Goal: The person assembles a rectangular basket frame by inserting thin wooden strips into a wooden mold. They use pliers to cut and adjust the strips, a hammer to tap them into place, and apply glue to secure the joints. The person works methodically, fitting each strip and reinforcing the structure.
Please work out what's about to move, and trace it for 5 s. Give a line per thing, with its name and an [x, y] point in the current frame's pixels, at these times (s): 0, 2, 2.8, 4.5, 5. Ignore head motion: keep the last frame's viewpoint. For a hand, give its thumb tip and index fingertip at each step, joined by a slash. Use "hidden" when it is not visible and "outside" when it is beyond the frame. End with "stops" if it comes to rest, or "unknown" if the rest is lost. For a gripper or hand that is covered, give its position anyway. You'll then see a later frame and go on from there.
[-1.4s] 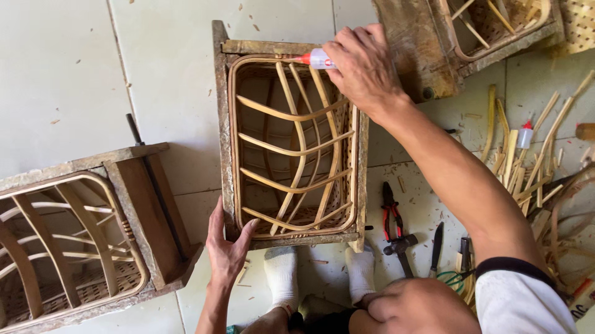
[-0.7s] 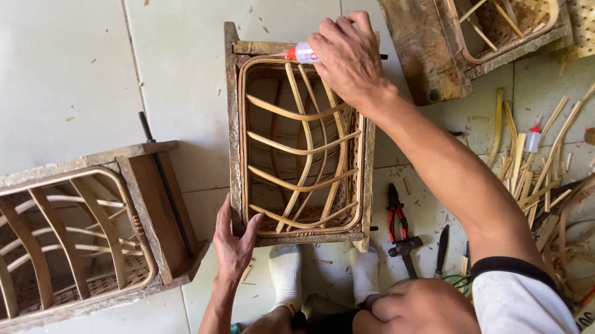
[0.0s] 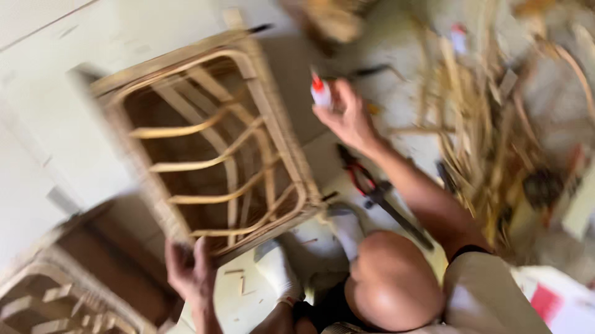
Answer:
small glue bottle with red nozzle: [322, 93] [400, 85] stops
wooden mold with basket frame and doubled thin ribs: [209, 148] [225, 125] [158, 136] outside [70, 311]
wooden mold with woven basket and thin rib grid: [325, 19] [325, 19] [325, 19] outside [246, 59]
left hand: [202, 240]/[180, 231] [191, 209]/[113, 194] [182, 229]/[210, 211] [152, 278]/[139, 289] [222, 188]/[189, 165]
right hand: [314, 107]/[321, 91] [315, 158]/[322, 150] [235, 70]/[227, 17] outside [274, 131]/[279, 110]

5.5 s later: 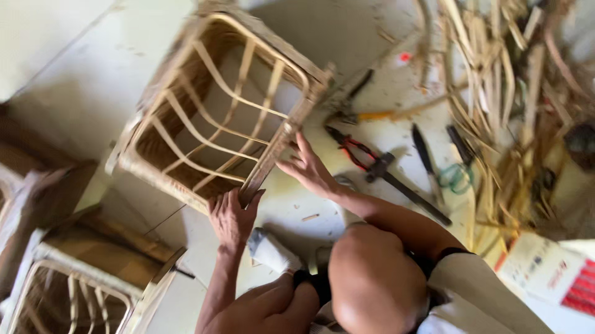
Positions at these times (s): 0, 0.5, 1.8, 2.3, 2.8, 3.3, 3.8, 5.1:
wooden mold with woven basket and thin rib grid: [221, 109] [213, 103] [230, 135] [227, 134] [233, 128] [234, 130] [240, 131] [256, 118]
hammer with dark handle: [398, 183] [380, 175] [367, 154] [327, 106] [285, 65] [278, 40] [220, 55] [250, 197]
left hand: [261, 193]/[241, 192] [225, 201]/[186, 165] [267, 227]/[275, 206] [271, 223]/[273, 204] [223, 195]/[210, 182] [224, 197]/[212, 184] [228, 192]/[214, 179] [270, 212]/[236, 197]
right hand: [282, 166]/[298, 127] [352, 149]/[355, 136] [360, 165]/[358, 157] [321, 114]/[322, 109] [284, 71]/[290, 74] [249, 26]/[255, 34] [187, 52]/[207, 57] [249, 204]/[236, 193]

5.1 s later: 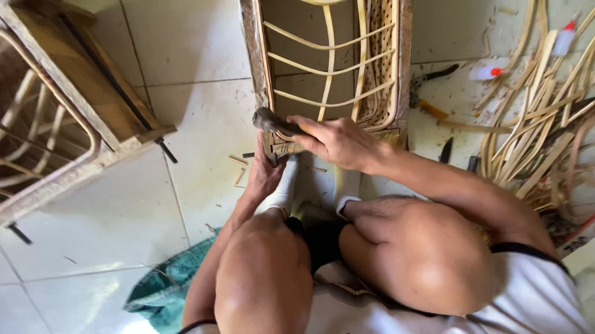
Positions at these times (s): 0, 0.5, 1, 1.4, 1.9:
wooden mold with woven basket and thin rib grid: [330, 56] [328, 57] [315, 55] [317, 43] [320, 44]
hammer with dark handle: [288, 128] [293, 150] [369, 162] [410, 152] [379, 156]
left hand: [286, 154]/[261, 121] [285, 155]/[261, 125] [285, 158]/[268, 129] [294, 157]/[297, 130] [300, 149]/[298, 127]
right hand: [297, 134]/[285, 115] [303, 161]/[296, 140] [375, 172]/[375, 155] [408, 160]/[411, 149] [377, 166]/[379, 155]

